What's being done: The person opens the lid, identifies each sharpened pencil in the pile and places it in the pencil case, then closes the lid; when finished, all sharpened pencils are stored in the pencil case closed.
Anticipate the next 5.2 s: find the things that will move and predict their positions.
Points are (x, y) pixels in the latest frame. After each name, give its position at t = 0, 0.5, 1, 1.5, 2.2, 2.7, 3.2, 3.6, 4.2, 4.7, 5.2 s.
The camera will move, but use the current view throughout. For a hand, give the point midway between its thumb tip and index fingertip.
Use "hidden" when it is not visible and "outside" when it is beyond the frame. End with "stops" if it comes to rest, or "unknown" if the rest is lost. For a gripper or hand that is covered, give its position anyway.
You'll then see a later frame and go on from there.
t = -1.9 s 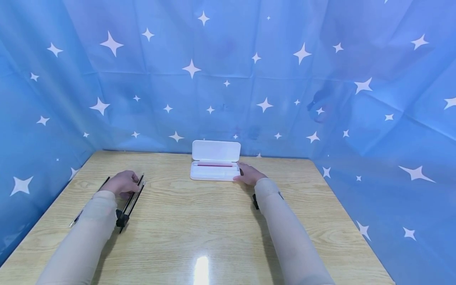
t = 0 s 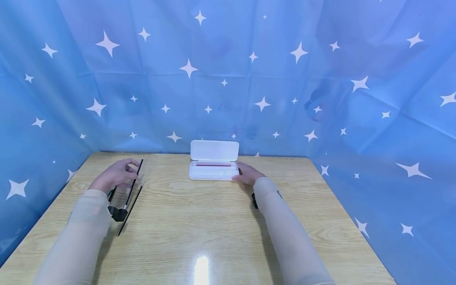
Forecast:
thin black pen refill: (133, 184) (139, 177) (147, 171) (156, 163) (167, 158) (175, 153) (182, 148) (188, 149) (190, 149) (194, 148) (197, 151)
left hand: (144, 170) (149, 164) (156, 157) (164, 152) (173, 148) (181, 145) (187, 141) (193, 142) (195, 141) (199, 141) (203, 146)

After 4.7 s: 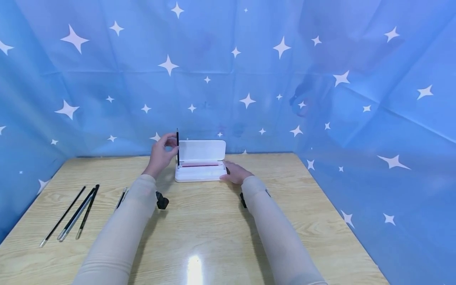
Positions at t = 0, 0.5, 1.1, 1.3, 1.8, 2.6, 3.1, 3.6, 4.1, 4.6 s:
thin black pen refill: (178, 149) (181, 151) (202, 164) (202, 168) stops
left hand: (183, 142) (187, 146) (192, 152) (187, 152) (178, 154) (167, 156) (144, 160) (111, 168) (91, 189) (89, 199)

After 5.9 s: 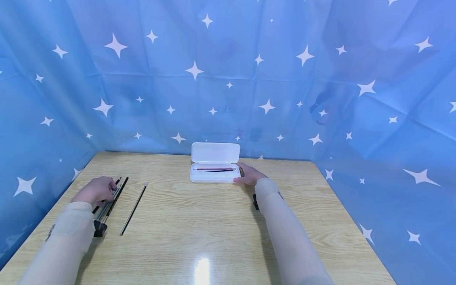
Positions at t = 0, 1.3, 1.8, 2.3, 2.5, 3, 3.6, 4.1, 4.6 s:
translucent gray-blue pen: hidden (109, 202) (108, 202) (108, 202) (107, 202) (107, 202) (114, 191) (123, 180) (135, 169)

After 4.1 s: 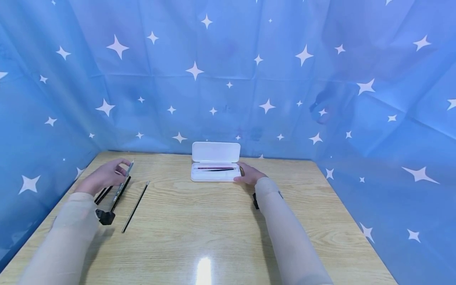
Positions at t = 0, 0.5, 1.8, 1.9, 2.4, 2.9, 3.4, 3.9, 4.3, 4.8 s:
translucent gray-blue pen: (125, 179) (137, 168) (160, 155) (163, 154) (175, 153) (183, 152) (190, 152) (196, 153) (216, 165) (216, 165)
left hand: (133, 172) (145, 161) (166, 148) (169, 147) (180, 146) (190, 146) (196, 146) (202, 148) (204, 150) (195, 149)

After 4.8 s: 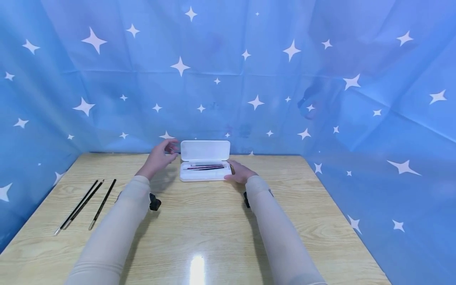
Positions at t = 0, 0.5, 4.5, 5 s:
black sharpened pencil: (84, 204) (84, 204) (86, 202) (90, 197)
left hand: (183, 148) (165, 150) (97, 193) (102, 190)

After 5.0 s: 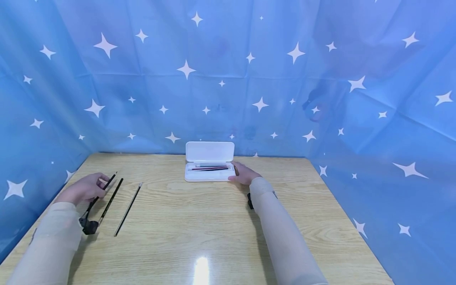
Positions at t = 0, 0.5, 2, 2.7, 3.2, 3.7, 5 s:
black sharpened pencil: (99, 195) (106, 185) (120, 168) (122, 160) (124, 160) (128, 157) (144, 151)
left hand: (110, 188) (117, 180) (126, 163) (126, 156) (127, 154) (132, 151) (148, 146)

